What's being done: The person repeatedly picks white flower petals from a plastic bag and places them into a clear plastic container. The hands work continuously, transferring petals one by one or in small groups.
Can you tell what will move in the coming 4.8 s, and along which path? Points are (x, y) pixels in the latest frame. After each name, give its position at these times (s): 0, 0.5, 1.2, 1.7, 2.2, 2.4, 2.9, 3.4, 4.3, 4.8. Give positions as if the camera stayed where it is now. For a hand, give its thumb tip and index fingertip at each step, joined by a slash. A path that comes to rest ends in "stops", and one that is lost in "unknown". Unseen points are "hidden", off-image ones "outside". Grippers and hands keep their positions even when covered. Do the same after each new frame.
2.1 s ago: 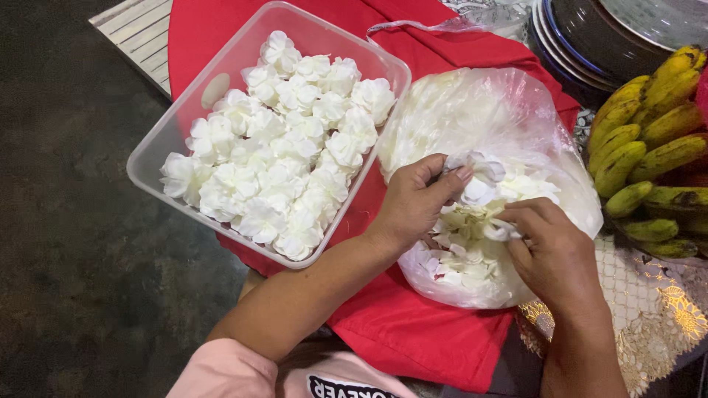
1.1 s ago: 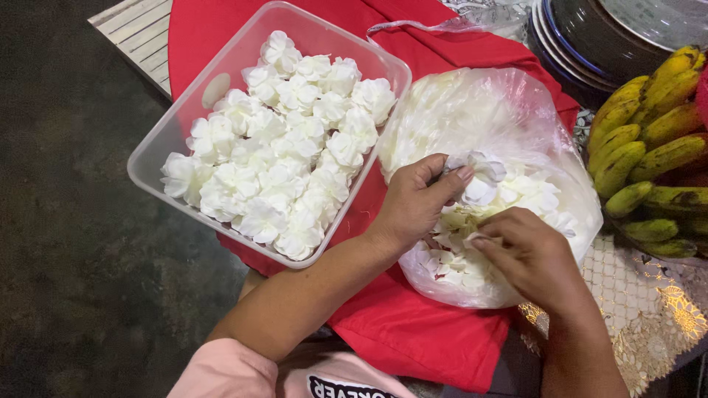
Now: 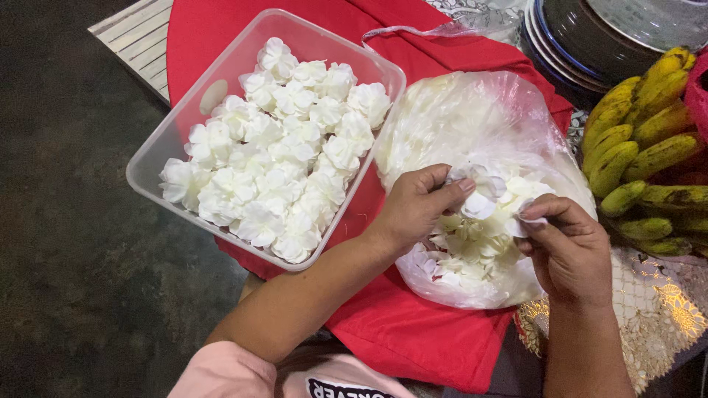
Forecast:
white layered fabric flower: (479, 190) (480, 194) (487, 210) (496, 227) (494, 223) (494, 226) (497, 223) (487, 211) (488, 218) (503, 222)
white fabric petal: (524, 220) (539, 210) (536, 226) hidden hidden hidden hidden hidden hidden hidden
left hand: (468, 186)/(464, 201) (471, 189)/(465, 204) (479, 203)/(478, 211) (484, 218)/(493, 221) (482, 215)/(491, 216) (485, 223)/(486, 224) (486, 224)/(482, 222) (478, 208)/(469, 211) (482, 220)/(486, 225) (495, 226)/(491, 240)
right hand: (534, 222)/(533, 217) (552, 222)/(552, 211) (561, 225)/(542, 225) (519, 218)/(515, 209) (524, 216)/(522, 203) (513, 217)/(512, 206) (519, 228)/(523, 215) (515, 282)/(509, 275) (489, 233)/(510, 215) (497, 228)/(524, 189)

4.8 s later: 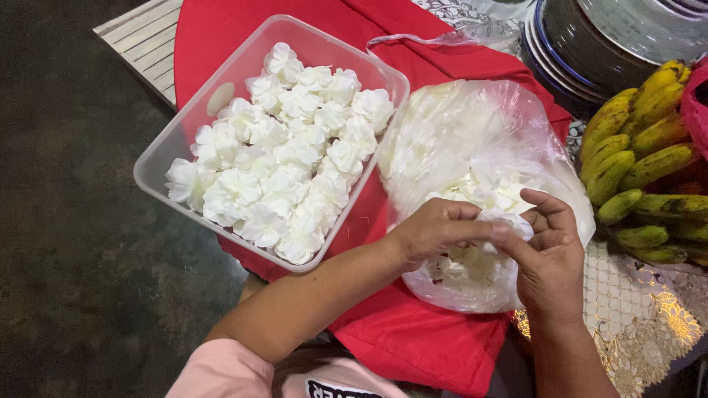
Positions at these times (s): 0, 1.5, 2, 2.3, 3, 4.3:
white layered fabric flower: (504, 227) (495, 215) (495, 214) (483, 193) (483, 194) (479, 188)
left hand: (498, 230)/(493, 243) (486, 216)/(484, 210) (481, 213)/(482, 202) (470, 189)/(472, 191) (470, 190)/(472, 194) (467, 183)/(468, 191)
right hand: (498, 232)/(525, 194) (502, 234)/(499, 229) (489, 237)/(489, 214) (437, 279)/(435, 263) (505, 223)/(502, 209) (480, 253)/(483, 232)

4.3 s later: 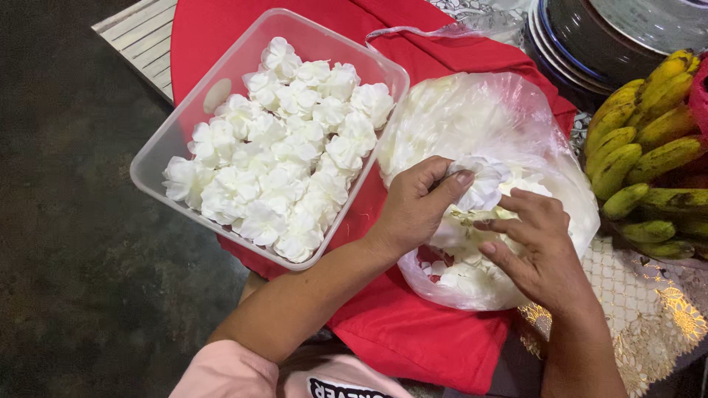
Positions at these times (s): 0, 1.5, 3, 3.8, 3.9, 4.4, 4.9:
right hand: (481, 249)/(483, 227) (443, 228)/(446, 195) (496, 229)/(500, 227) (501, 245)/(495, 227) (501, 252)/(495, 236) (509, 228)/(504, 215) (501, 236)/(495, 217)

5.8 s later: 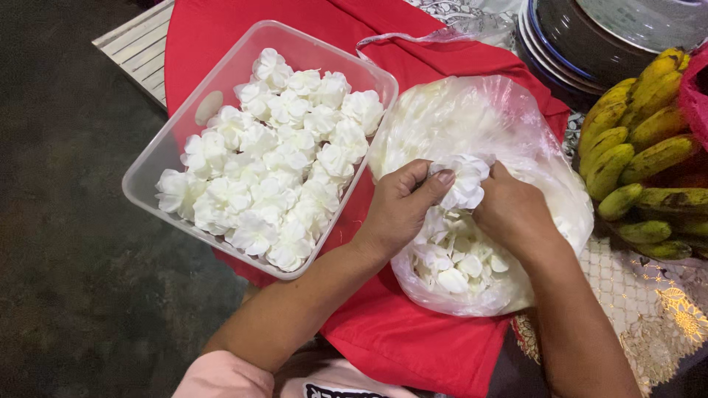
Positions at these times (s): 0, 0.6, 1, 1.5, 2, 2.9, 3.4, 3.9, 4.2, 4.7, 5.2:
left hand: (448, 175)/(447, 193) (449, 177)/(445, 195) (450, 184)/(450, 201) (450, 179)/(448, 193) (444, 175)/(448, 185) (439, 168)/(443, 179) (441, 169)/(443, 183) (445, 171)/(443, 186) (443, 170)/(441, 187) (443, 170)/(446, 183) (440, 167)/(446, 175)
right hand: (470, 205)/(473, 183) (460, 225)/(477, 200) (453, 226)/(462, 210) (446, 214)/(445, 198) (445, 229)/(444, 213) (516, 231)/(522, 209) (560, 236)/(544, 232) (466, 260)/(455, 235) (518, 254)/(511, 241) (472, 232)/(474, 210) (495, 218)/(492, 215)

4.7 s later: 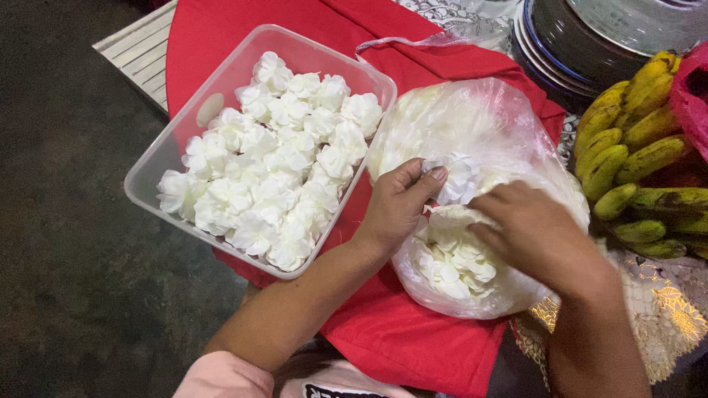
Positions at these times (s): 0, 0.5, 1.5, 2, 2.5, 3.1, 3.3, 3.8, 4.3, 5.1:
white layered fabric flower: (455, 178) (451, 175) (459, 187) (437, 162) (441, 164) (454, 177) (467, 186) (465, 182) (468, 190) (445, 179)
white fabric petal: hidden hidden hidden hidden (465, 217) (474, 214) (451, 226) (451, 203) hidden hidden
left hand: (442, 171)/(445, 184) (439, 168)/(445, 177) (448, 182)/(445, 196) (426, 157)/(432, 167) (429, 162)/(436, 174) (441, 174)/(437, 191) (452, 193)/(453, 193) (455, 198)/(461, 197) (450, 186)/(463, 197) (432, 169)/(440, 181)
right hand: (470, 232)/(473, 211) (494, 219)/(490, 216) (498, 207)/(503, 197) (443, 243)/(433, 211) (476, 218)/(474, 202) (497, 216)/(494, 203) (475, 223)/(476, 208) (463, 201)/(475, 194) (468, 201)/(488, 167) (463, 218)/(470, 182)

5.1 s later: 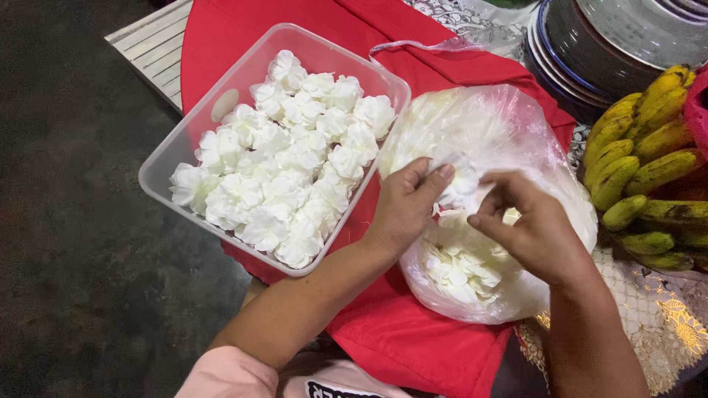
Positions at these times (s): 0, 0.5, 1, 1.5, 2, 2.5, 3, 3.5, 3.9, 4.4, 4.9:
white layered fabric flower: (458, 182) (449, 175) (450, 175) (450, 175) (451, 177) (452, 177) (474, 191) (472, 191) (477, 196) (480, 199) (477, 206)
white fabric petal: hidden hidden hidden hidden hidden (511, 210) (456, 229) (458, 205) hidden hidden hidden
left hand: (446, 173)/(452, 184) (440, 163)/(449, 174) (440, 167)/(448, 178) (441, 166)/(449, 175) (441, 167)/(451, 173) (442, 167)/(450, 176) (467, 197)/(458, 201) (464, 195)/(466, 200) (465, 188)/(465, 205) (476, 200)/(474, 213) (468, 194)/(463, 210)
right hand: (474, 222)/(481, 187) (469, 236)/(471, 226) (525, 212)/(515, 204) (520, 217)/(525, 202) (472, 244)/(485, 234) (514, 219)/(509, 205) (475, 228)/(477, 217) (473, 208)/(487, 194) (473, 204)/(505, 157) (476, 202)/(504, 153) (504, 191)/(522, 148)

